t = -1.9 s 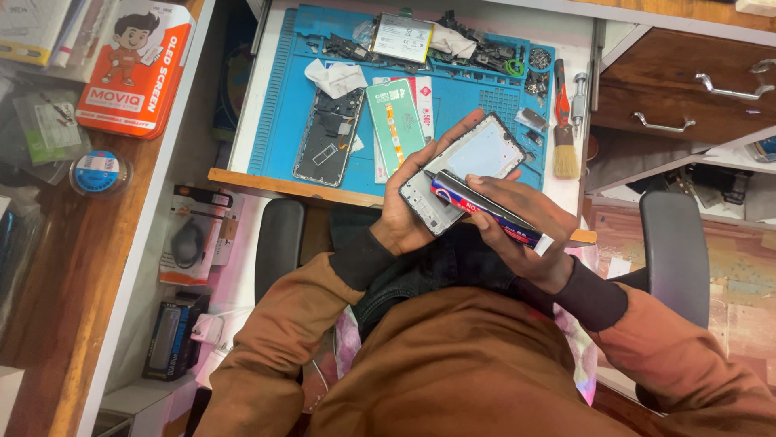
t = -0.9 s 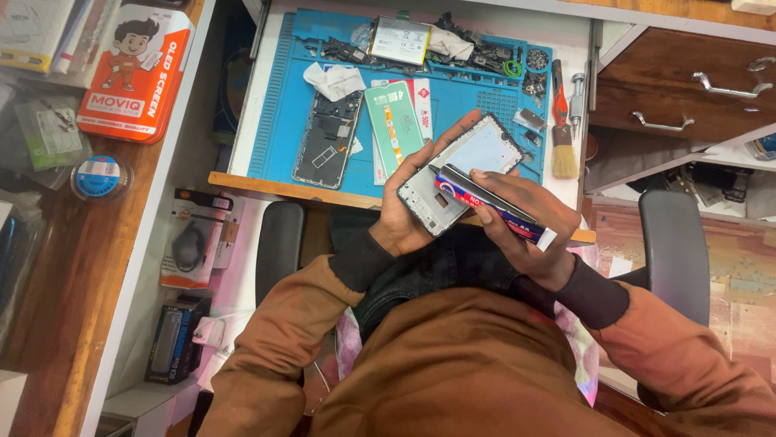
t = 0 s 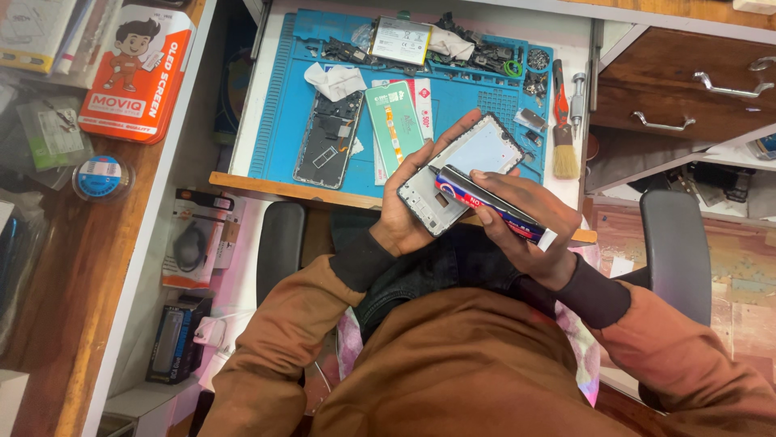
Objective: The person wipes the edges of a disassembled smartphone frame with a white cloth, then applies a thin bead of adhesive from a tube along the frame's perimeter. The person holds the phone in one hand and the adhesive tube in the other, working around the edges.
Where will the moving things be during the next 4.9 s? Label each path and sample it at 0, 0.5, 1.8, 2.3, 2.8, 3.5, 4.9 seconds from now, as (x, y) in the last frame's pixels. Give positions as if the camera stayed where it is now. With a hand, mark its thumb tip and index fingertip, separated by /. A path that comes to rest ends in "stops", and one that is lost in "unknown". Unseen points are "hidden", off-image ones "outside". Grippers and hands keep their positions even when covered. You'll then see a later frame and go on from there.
right hand: (480, 207)/(486, 177) (479, 206)/(484, 176) (483, 200)/(489, 172) (486, 198)/(491, 170) (485, 199)/(490, 169) (487, 197)/(493, 168) (492, 195)/(497, 167)

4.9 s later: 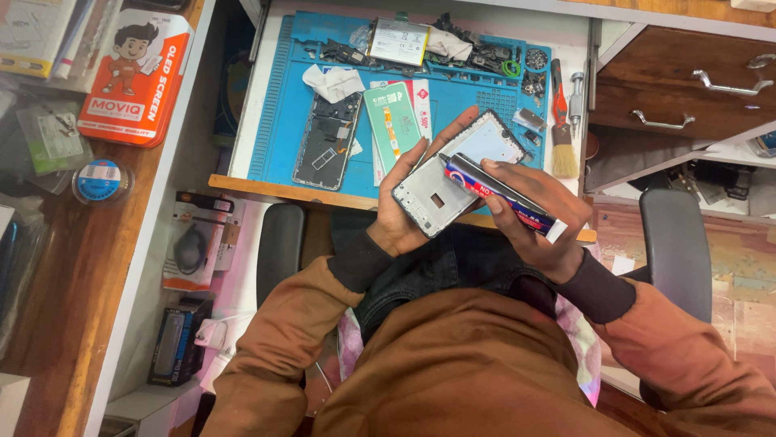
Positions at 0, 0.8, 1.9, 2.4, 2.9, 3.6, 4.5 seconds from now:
blue and red adhesive tube: (502, 194) (506, 192) (507, 188) (509, 187) (508, 190) (511, 188) (595, 114)
left hand: (418, 136)/(473, 112) (417, 137)/(471, 113) (417, 135)/(472, 111) (417, 134)/(472, 110) (418, 134)/(472, 109) (419, 135)/(472, 112) (406, 126)/(472, 104)
right hand: (490, 194)/(494, 167) (494, 190)/(498, 165) (496, 187)/(501, 161) (499, 188)/(503, 161) (499, 189)/(502, 162) (501, 185)/(507, 158) (639, 106)/(587, 108)

